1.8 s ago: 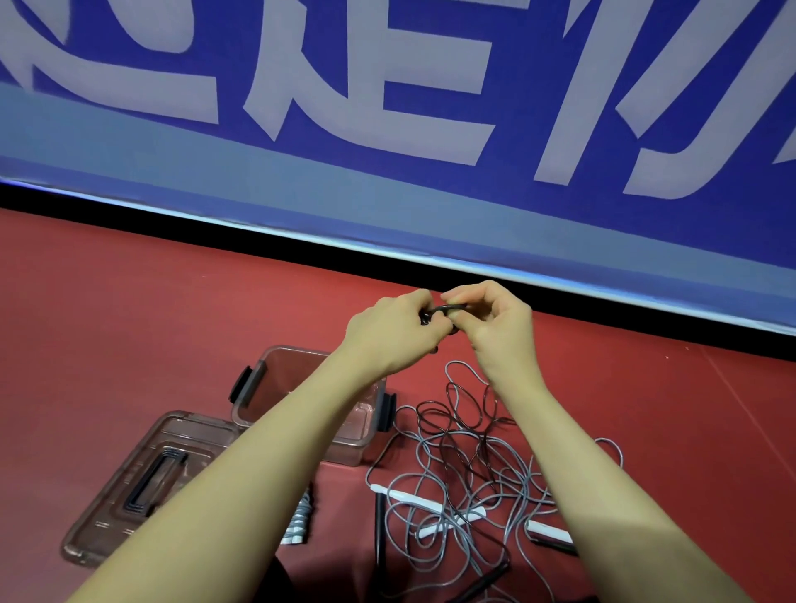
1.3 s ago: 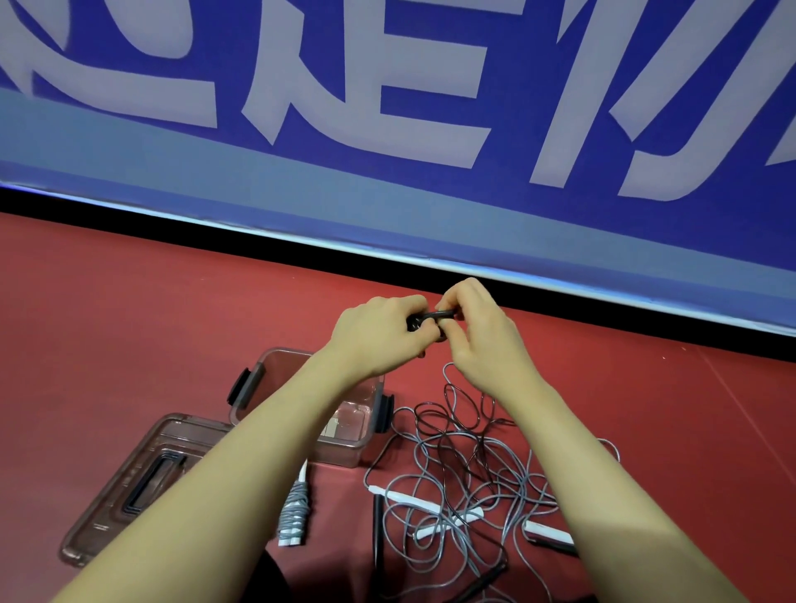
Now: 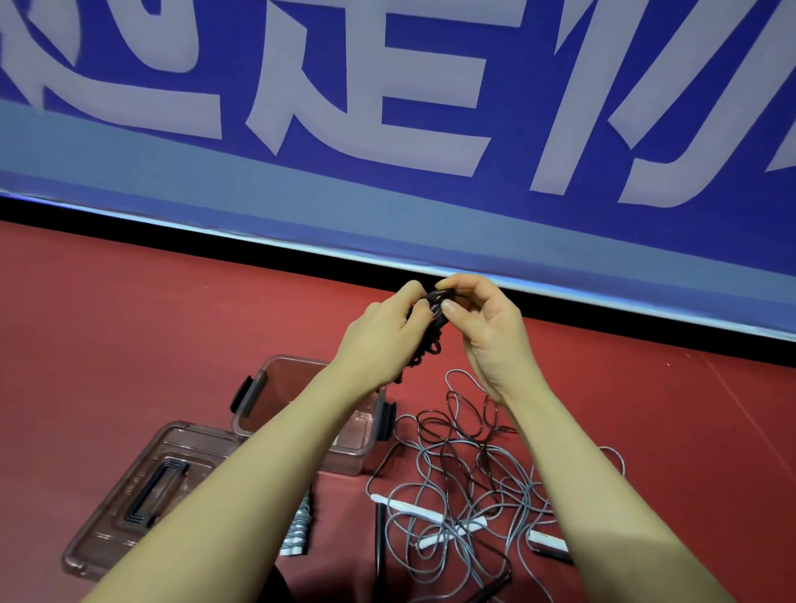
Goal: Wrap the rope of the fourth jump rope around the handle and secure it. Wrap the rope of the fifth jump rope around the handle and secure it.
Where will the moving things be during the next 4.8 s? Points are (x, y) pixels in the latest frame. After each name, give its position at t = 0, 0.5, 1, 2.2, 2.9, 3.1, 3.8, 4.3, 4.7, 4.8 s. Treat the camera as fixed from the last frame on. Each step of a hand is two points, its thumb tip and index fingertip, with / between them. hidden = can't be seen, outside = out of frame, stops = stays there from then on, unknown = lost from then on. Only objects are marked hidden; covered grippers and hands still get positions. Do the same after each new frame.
black jump rope bundle: (429, 327) (433, 313) (438, 324) (468, 349) (479, 366) (486, 371) (290, 423) (267, 497) (269, 497) (269, 487)
left hand: (427, 302)/(426, 318) (441, 305)/(437, 303) (440, 324)/(412, 332) (465, 356)/(450, 330) (473, 367)/(451, 350) (469, 374)/(455, 346) (318, 420)/(306, 409) (275, 492)/(272, 477) (273, 480)/(261, 475) (278, 478)/(267, 476)
right hand: (440, 308)/(440, 287) (451, 305)/(444, 289) (454, 312)/(441, 304) (489, 309)/(472, 300) (502, 312)/(489, 312) (513, 318)/(498, 319) (341, 399)/(329, 391) (301, 497)/(281, 491) (304, 496)/(289, 493) (311, 490)/(294, 489)

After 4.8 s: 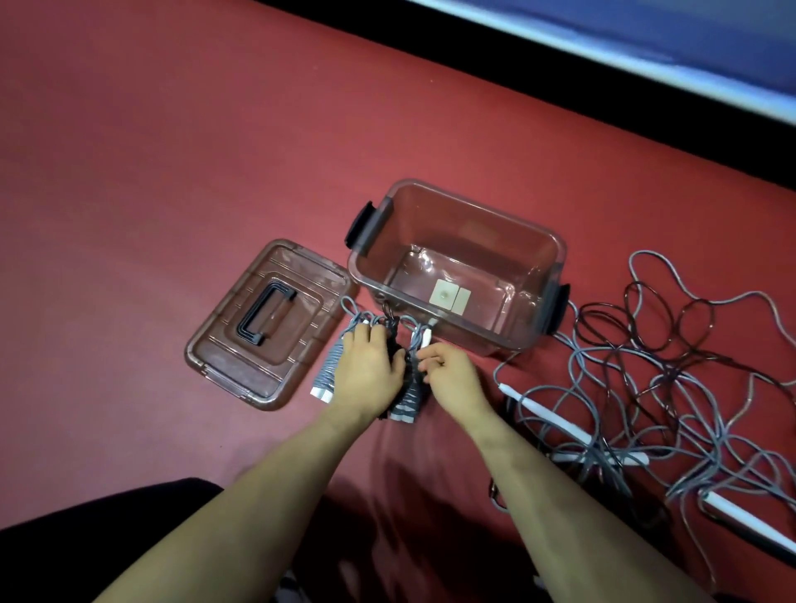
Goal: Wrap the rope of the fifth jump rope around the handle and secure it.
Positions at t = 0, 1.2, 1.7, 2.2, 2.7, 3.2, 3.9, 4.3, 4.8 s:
black jump rope bundle: (393, 363) (414, 386) hidden hidden hidden hidden hidden hidden hidden
gray jump rope with black handles: (634, 404) (674, 410) outside outside outside outside outside outside outside
left hand: (399, 345)/(385, 337) (666, 404)/(646, 404) unknown
right hand: (435, 367)/(414, 359) (675, 412)/(682, 417) outside outside unknown

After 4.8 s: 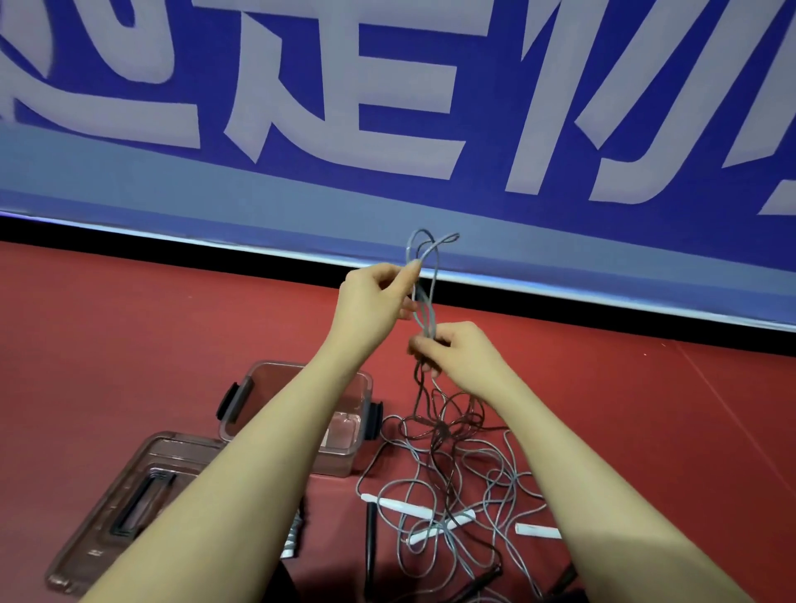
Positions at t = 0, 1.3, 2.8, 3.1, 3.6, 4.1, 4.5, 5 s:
gray jump rope with black handles: (425, 305) (430, 324) (435, 326) (423, 309) (412, 324) (433, 337) (419, 335) (430, 339)
left hand: (414, 264)/(414, 288) (398, 299)/(415, 298) (435, 341)/(431, 345) (425, 311)/(419, 313) (420, 267)/(422, 286) (437, 358)/(431, 349) (424, 309)/(415, 326) (403, 306)/(416, 304)
right hand: (410, 339)/(412, 357) (426, 306)/(422, 320) (451, 273)/(444, 291) (449, 282)/(447, 272) (400, 359)/(398, 357) (438, 286)/(433, 299) (445, 311)/(435, 307) (426, 309)/(428, 326)

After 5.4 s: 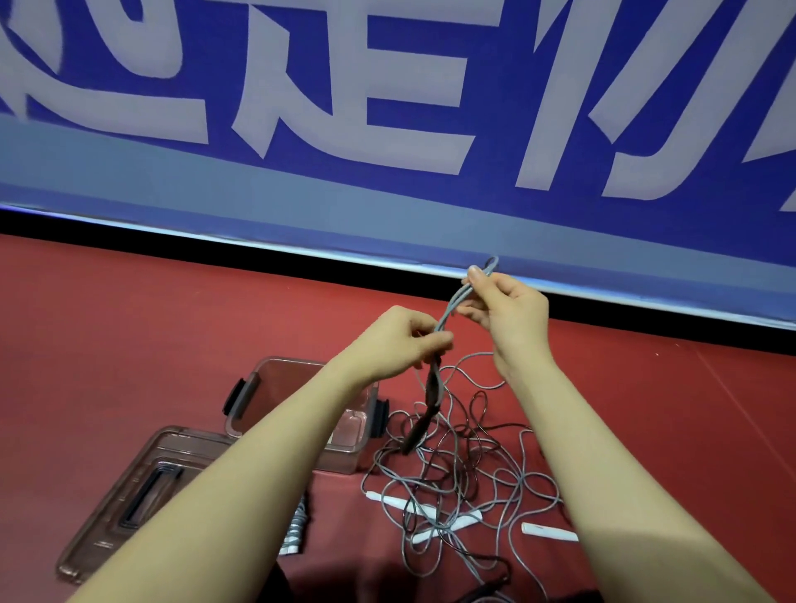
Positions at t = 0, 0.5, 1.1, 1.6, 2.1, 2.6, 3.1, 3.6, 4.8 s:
gray jump rope with black handles: (438, 342) (413, 334) (418, 344) (436, 310) (435, 304) (424, 303) (381, 284) (395, 299) (421, 340)
left hand: (450, 334)/(446, 350) (428, 290)/(422, 316) (420, 330)/(435, 326) (448, 354)/(437, 304) (428, 309)/(421, 294) (415, 310)/(402, 313) (403, 277)/(394, 289) (414, 272)/(414, 288) (399, 331)/(396, 322)
right hand: (469, 270)/(462, 282) (409, 337)/(411, 337) (437, 302)/(434, 318) (470, 276)/(462, 292) (471, 276)/(478, 295) (456, 269)/(452, 305) (443, 279)/(443, 331) (447, 290)/(424, 331) (440, 291)/(467, 331)

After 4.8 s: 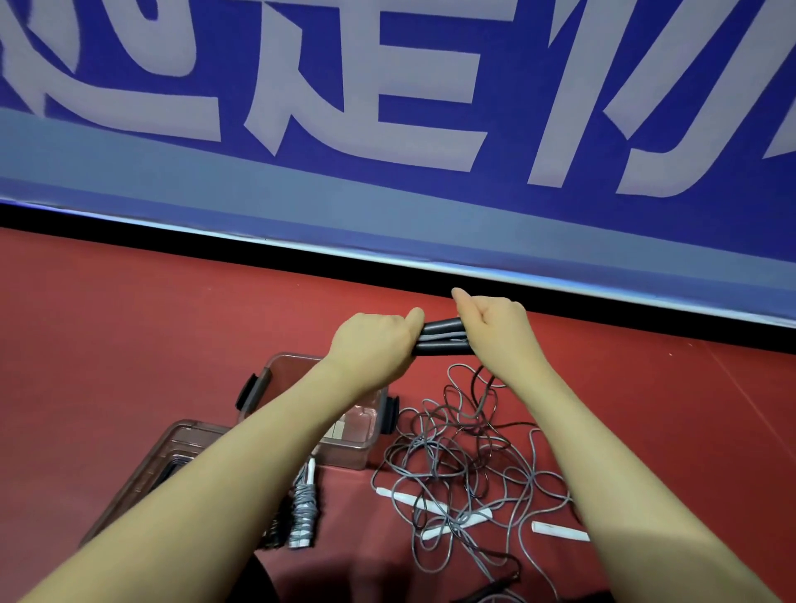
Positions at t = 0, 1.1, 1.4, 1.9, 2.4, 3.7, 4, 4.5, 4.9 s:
gray jump rope with black handles: (435, 337) (413, 294) (409, 314) (439, 362) (424, 281) (448, 293) (425, 291) (440, 347) (448, 370)
left hand: (413, 328)/(410, 319) (391, 302)/(380, 301) (380, 315)/(372, 316) (407, 351)/(398, 353) (402, 293)/(389, 291) (426, 307)/(416, 301) (399, 307)/(390, 304) (407, 345)/(400, 346) (417, 349)/(422, 340)
right hand: (454, 288)/(482, 329) (447, 308)/(450, 329) (466, 314)/(452, 311) (452, 304)/(470, 301) (429, 328)/(450, 343) (434, 315)/(454, 327) (433, 339)/(441, 346) (436, 304)/(458, 317) (431, 317)/(462, 334)

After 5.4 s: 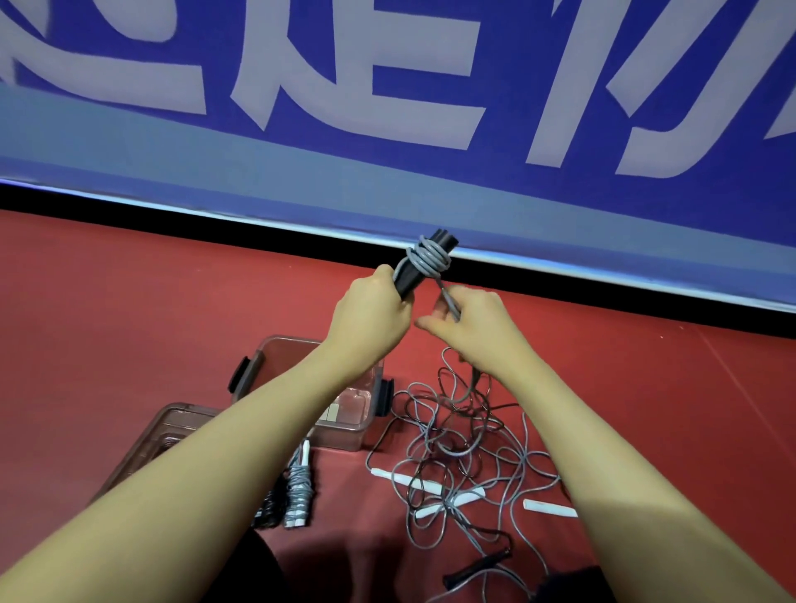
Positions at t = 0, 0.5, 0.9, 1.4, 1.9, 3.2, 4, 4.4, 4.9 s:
gray jump rope with black handles: (420, 265) (406, 304) (435, 363) (422, 268) (390, 284) (438, 332) (396, 309) (423, 343) (426, 347)
left hand: (406, 280)/(393, 286) (370, 312)/(366, 309) (408, 345)/(399, 334) (411, 282)/(400, 267) (354, 297)/(350, 286) (423, 325)/(404, 320) (355, 314)/(351, 303) (386, 322)/(372, 326) (426, 298)/(400, 310)
right hand: (414, 317)/(439, 323) (431, 306)/(419, 309) (418, 304)/(449, 307) (416, 309)/(443, 322) (406, 335)/(421, 340) (441, 324)/(455, 325) (412, 324)/(427, 333) (433, 298)/(449, 310) (446, 300)/(473, 314)

